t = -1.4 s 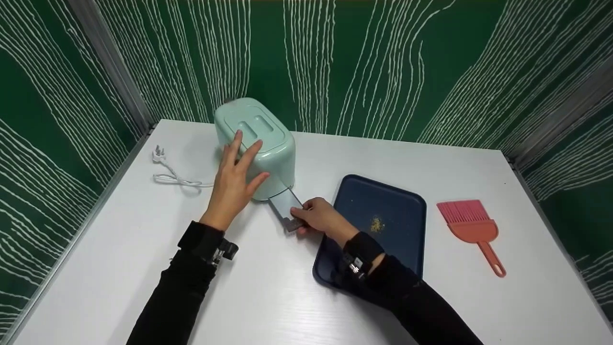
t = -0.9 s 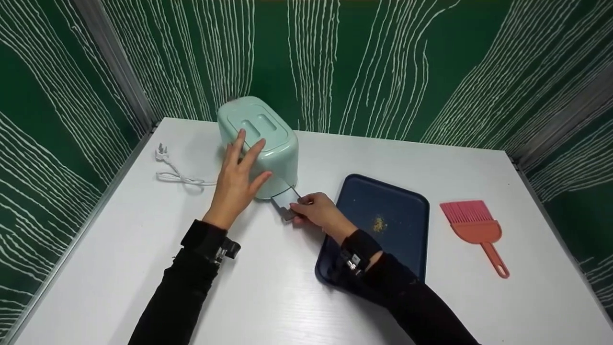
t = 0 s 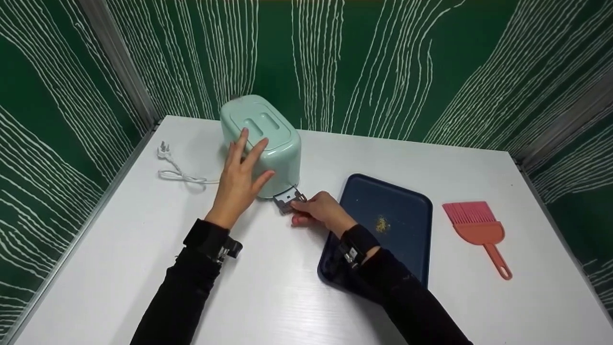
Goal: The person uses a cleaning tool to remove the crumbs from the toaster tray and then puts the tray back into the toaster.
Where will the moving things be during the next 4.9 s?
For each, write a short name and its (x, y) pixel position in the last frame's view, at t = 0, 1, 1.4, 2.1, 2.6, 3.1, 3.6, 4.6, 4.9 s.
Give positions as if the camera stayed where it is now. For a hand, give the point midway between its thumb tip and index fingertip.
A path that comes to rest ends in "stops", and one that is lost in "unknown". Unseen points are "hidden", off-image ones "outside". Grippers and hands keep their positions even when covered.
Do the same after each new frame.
right hand: (305, 208) (298, 198) stops

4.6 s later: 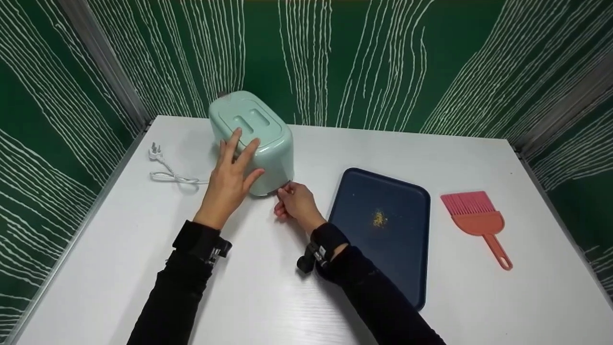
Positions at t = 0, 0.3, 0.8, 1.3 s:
right hand: (291, 193) (292, 193) (304, 197) unknown

